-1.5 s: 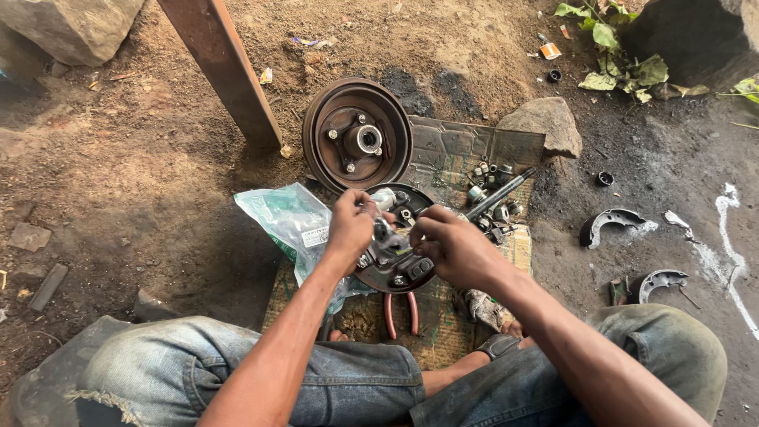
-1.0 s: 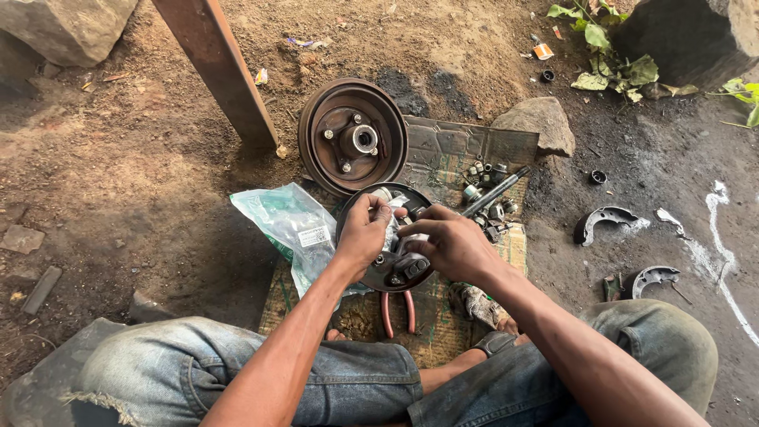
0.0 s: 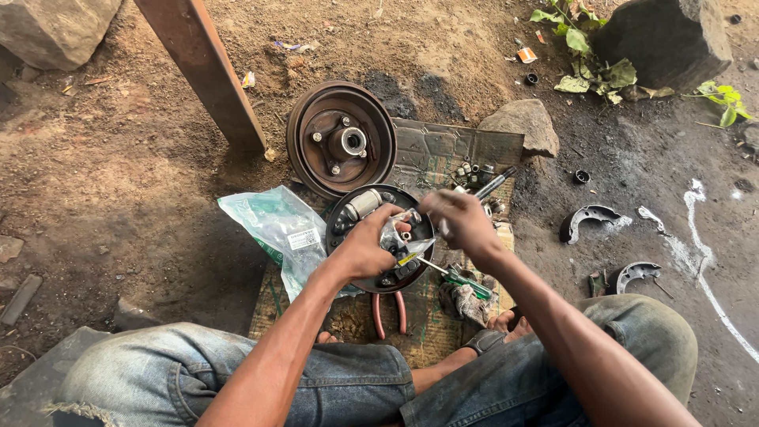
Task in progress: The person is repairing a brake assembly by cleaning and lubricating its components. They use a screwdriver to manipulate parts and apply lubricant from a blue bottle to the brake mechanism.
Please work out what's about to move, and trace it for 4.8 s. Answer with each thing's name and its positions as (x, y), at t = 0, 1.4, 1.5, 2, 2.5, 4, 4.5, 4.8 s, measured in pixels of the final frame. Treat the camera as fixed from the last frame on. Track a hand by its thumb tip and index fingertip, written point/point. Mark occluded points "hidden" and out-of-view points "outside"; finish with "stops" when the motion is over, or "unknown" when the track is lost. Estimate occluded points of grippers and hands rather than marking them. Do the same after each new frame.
silver foil parts packet: (403, 241) (400, 239) (401, 237) (405, 223) (468, 149) (635, 236) stops
black rubber cup: hidden hidden hidden hidden hidden hidden (381, 226) (399, 223)
left hand: (390, 258)/(403, 217) (395, 274)/(407, 212) (380, 265)/(403, 212) (398, 256)/(395, 205) (440, 168)/(440, 136) (410, 216)/(413, 229) (392, 201)/(397, 211) (403, 233)/(402, 214)
right hand: (433, 206)/(425, 212) (405, 261)/(400, 243) (413, 259)/(407, 245) (400, 251)/(414, 240) (422, 269)/(428, 266) (412, 224)/(415, 216) (420, 218)/(418, 215) (414, 222)/(410, 225)

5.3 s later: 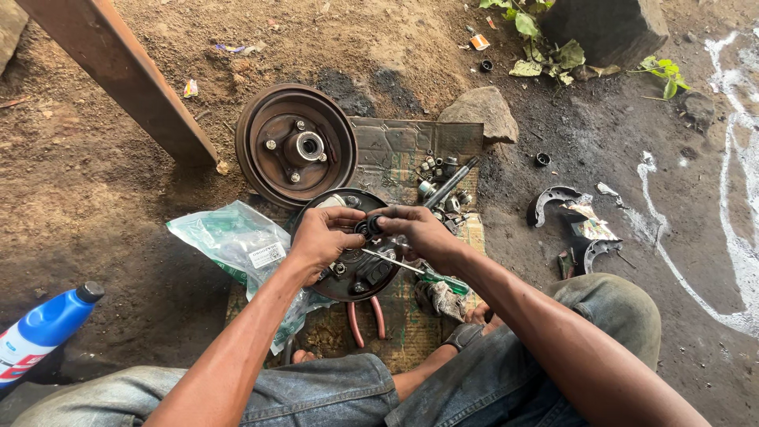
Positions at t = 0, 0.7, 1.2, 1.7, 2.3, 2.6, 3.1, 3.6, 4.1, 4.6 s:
small clear plastic bag: hidden (397, 238) (393, 242) (391, 238) (390, 237) (385, 225) (390, 228) (384, 238) hidden hidden
black rubber cup: (376, 224) hidden hidden hidden hidden hidden (377, 208) (376, 209) (378, 210) (379, 219)
black rubber cup: (363, 229) (374, 231) (367, 232) (363, 225) (363, 217) (357, 217) (347, 235) hidden hidden hidden
left hand: (362, 242)/(364, 218) (378, 243)/(378, 222) (373, 242)/(376, 228) (366, 236)/(376, 203) (356, 219)/(360, 203) (356, 220)/(358, 209) (333, 217)/(348, 217) (371, 243)/(365, 238) (377, 224)/(371, 217) (347, 239)/(355, 224)
right hand: (381, 223)/(369, 220) (381, 212)/(373, 224) (377, 217)/(367, 225) (381, 215)/(369, 217) (374, 218)/(371, 211) (365, 226)/(362, 215) (384, 208)/(374, 206) (386, 210)/(378, 210) (383, 209)/(377, 213) (386, 217)/(369, 207)

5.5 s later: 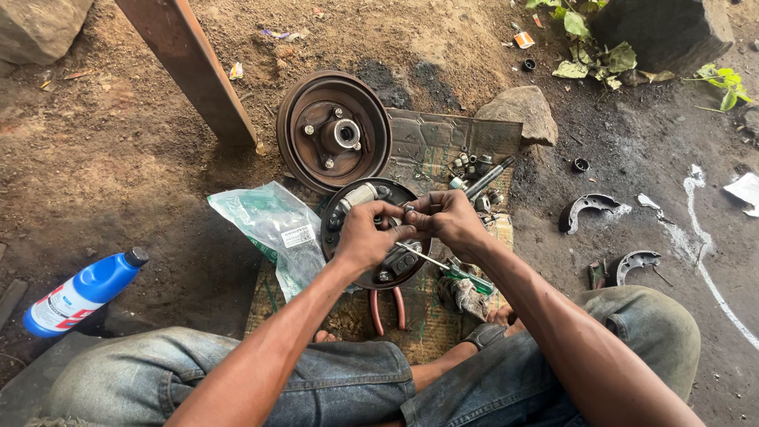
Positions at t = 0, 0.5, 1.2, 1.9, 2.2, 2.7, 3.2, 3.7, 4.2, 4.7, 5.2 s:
small clear plastic bag: hidden hidden (476, 245) (476, 245) (476, 245) (483, 244) (465, 229) (414, 235) (407, 228) stops
black rubber cup: (428, 228) (436, 236) (435, 245) stops
black rubber cup: (387, 222) (452, 248) stops
left hand: (410, 234)/(401, 219) (382, 241)/(387, 232) (385, 201)/(390, 219) (457, 242)/(455, 217) (454, 245)/(453, 221) (382, 195)/(384, 213) (406, 210)/(402, 222) (398, 227)/(398, 232) (409, 236)/(403, 222) (412, 240)/(407, 227) (402, 229)/(401, 226)
right hand: (408, 213)/(408, 213) (451, 237)/(434, 233) (440, 334)/(441, 329) (497, 232)/(494, 227) (487, 235)/(482, 234) (475, 242)/(510, 241) (456, 222)/(472, 224) (432, 229)/(423, 218) (421, 228)/(419, 218) (413, 227)/(410, 223) (412, 229)/(407, 221)

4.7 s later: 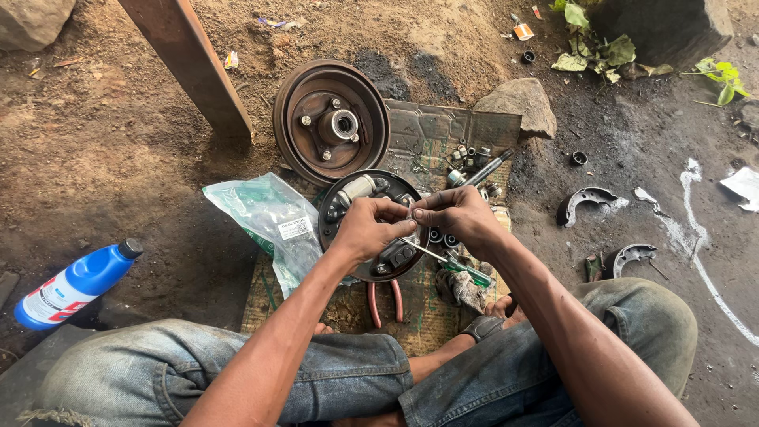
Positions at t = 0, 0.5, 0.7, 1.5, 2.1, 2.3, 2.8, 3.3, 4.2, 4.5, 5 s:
small clear plastic bag: (410, 213) (407, 214) (412, 209) (404, 217) (413, 208) (406, 207) (401, 206) (403, 196) (370, 175) (372, 176) (438, 189)
left hand: (415, 227)/(410, 215) (406, 217)/(404, 214) (411, 219)/(408, 218) (395, 216)/(387, 219) (401, 221)/(397, 209) (398, 215)/(395, 209) (395, 217)/(388, 214) (384, 194)/(385, 201) (360, 180)/(358, 185) (363, 182)/(360, 187) (393, 211)/(389, 210)
right hand: (417, 215)/(413, 211) (415, 217)/(410, 209) (414, 217)/(409, 203) (415, 218)/(409, 201) (427, 203)/(427, 196) (427, 205)/(424, 198) (414, 207)/(414, 206) (426, 200)/(426, 201) (457, 211)/(461, 212) (464, 213)/(477, 216) (471, 199)/(452, 198)

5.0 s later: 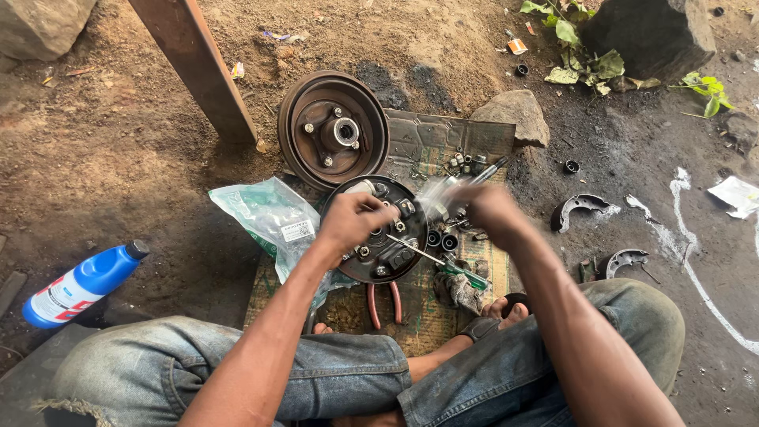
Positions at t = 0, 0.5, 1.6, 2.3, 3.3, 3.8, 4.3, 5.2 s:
small clear plastic bag: (435, 197) (544, 220) stops
small metal piston: hidden hidden hidden hidden (393, 215) (409, 209) (395, 192) (376, 184)
left hand: (391, 218)/(387, 217) (379, 231)/(381, 212) (371, 199)/(368, 193) (369, 200)/(368, 194) (388, 213)/(390, 207) (385, 215)/(379, 189) (373, 192)/(367, 174) (350, 183)/(351, 188)
right hand: (468, 207)/(449, 205) (485, 221)/(473, 212) (449, 192)/(469, 191) (463, 219)/(469, 204) (390, 226)/(382, 202) (408, 193)/(406, 199) (406, 188)/(400, 193) (371, 177)/(373, 184)

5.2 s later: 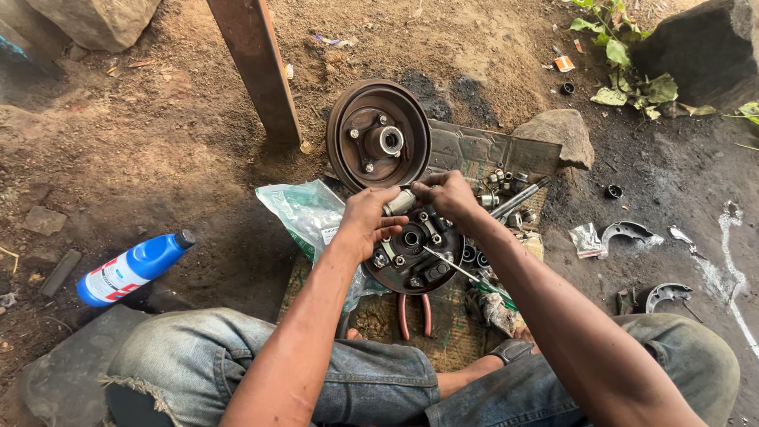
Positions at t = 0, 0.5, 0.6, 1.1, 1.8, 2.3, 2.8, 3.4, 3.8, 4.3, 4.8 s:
black brake backing plate: (410, 240) (397, 244) (384, 247) (377, 246) (385, 242) (381, 243) stops
green-handled screwdriver: (476, 279) (476, 279) (476, 279) (476, 279) (476, 279) (476, 279) (476, 279) (476, 279) (476, 279) (476, 279) (447, 291)
small metal piston: (417, 191) (412, 197) (407, 204) (399, 204) (407, 198) hidden hidden hidden hidden hidden hidden
left hand: (393, 189)/(393, 194) (382, 208)/(378, 206) (372, 206)/(368, 204) (364, 199)/(362, 194) (378, 195)/(378, 195) (385, 196)/(377, 195) (393, 191)/(377, 199) (392, 196)/(377, 204) (396, 192)/(379, 205) (395, 194)/(373, 205) (394, 193)/(373, 204)
right hand: (413, 184)/(414, 191) (409, 192)/(408, 198) (404, 197)/(403, 203) (398, 195)/(396, 198) (411, 189)/(404, 194) (419, 206)/(417, 183) (409, 201)/(402, 162) (406, 195)/(401, 194) (405, 198)/(400, 192) (408, 233)/(419, 235) (447, 289)/(434, 282)

